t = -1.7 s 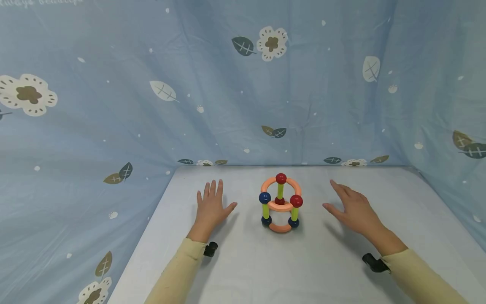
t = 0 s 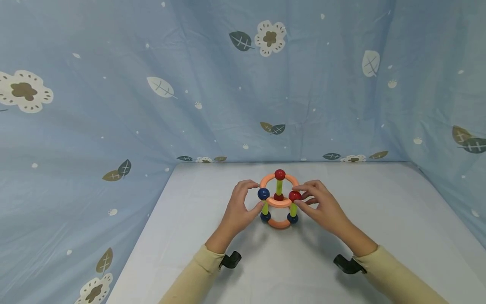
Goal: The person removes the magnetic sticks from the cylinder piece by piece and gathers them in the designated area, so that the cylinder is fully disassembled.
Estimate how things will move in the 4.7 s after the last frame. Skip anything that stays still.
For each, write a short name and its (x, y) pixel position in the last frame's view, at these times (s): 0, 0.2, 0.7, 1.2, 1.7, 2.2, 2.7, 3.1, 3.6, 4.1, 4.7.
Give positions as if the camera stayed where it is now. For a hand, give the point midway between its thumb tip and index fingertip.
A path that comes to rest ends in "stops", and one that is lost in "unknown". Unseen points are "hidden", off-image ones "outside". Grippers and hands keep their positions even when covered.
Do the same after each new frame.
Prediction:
curved orange magnetic stick: (279, 203) (279, 203) (280, 203) (281, 203) (281, 204) (281, 205) (272, 204) stops
left hand: (260, 195) (266, 198) (276, 203) (278, 208) (278, 208) (277, 207) (278, 206) (278, 205) (275, 201) (263, 195) (256, 203)
right hand: (294, 198) (292, 199) (291, 200) (292, 200) (292, 200) (293, 199) (293, 199) (293, 199) (297, 197) (302, 199) (299, 212)

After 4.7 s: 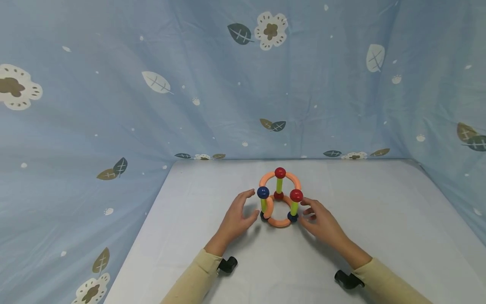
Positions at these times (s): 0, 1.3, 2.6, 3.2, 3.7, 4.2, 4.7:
curved orange magnetic stick: (270, 206) (271, 207) (293, 209) stops
blue magnetic ball: (263, 193) (264, 194) (281, 202) stops
straight lime green magnetic stick: (264, 205) (265, 207) (282, 215) stops
left hand: (256, 202) (262, 218) (278, 224) (278, 224) (276, 223) (267, 218) (261, 209)
right hand: (299, 212) (297, 217) (298, 201) (298, 201) (299, 203) stops

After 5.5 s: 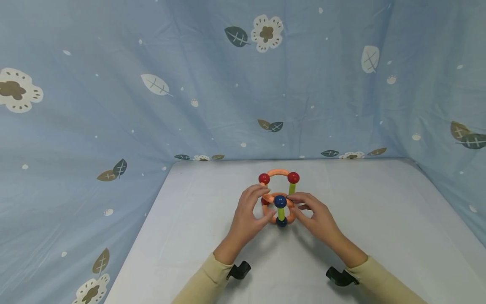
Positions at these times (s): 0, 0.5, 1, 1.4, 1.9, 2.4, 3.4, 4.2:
curved orange magnetic stick: (291, 206) (292, 206) (294, 208) (309, 210) (334, 213) (345, 215) (346, 214) hidden
left hand: (272, 202) (284, 204) (284, 204) (284, 204) (284, 205) (284, 204) (284, 205) (278, 200)
right hand: (289, 205) (286, 207) (287, 207) (305, 210) (330, 214) (341, 215) (342, 212) (328, 210)

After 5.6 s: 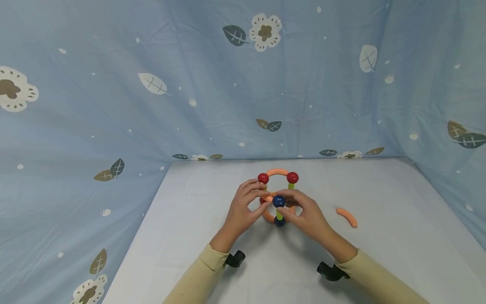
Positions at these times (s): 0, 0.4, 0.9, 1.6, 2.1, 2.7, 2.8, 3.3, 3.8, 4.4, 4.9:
blue magnetic ball: (279, 201) (280, 202) (280, 202) (282, 201) (282, 201) (282, 200) (282, 200) (282, 200) (281, 200) (282, 200) (289, 200)
left hand: (268, 201) (270, 202) (270, 202) (270, 200) (269, 201) (269, 205) (269, 207) (274, 212) (280, 215) stops
right hand: (276, 204) (275, 204) (276, 204) (279, 205) (279, 203) (279, 202) (279, 202) (279, 203) (279, 203) (280, 203) (287, 202)

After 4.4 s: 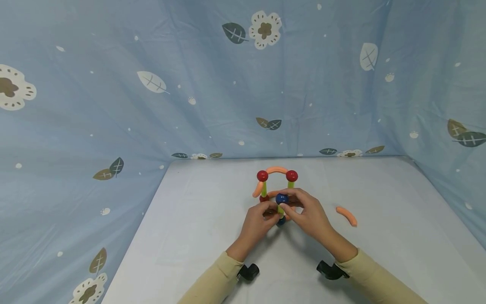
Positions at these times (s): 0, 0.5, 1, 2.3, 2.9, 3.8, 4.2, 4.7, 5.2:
blue magnetic ball: (282, 199) (289, 199) (307, 196) (313, 179) stops
right hand: (279, 202) (287, 201) (305, 196) (313, 179) (315, 181) (318, 194) (311, 204) (292, 219) (284, 221)

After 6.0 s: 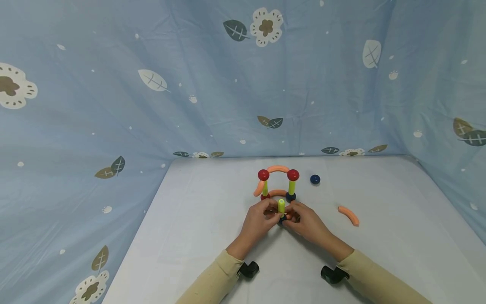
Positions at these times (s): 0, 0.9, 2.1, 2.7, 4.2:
straight lime green magnetic stick: (281, 208) (275, 209) (228, 200) (221, 200) (219, 202)
left hand: (280, 213) (274, 214) (225, 205) (218, 204) (216, 204)

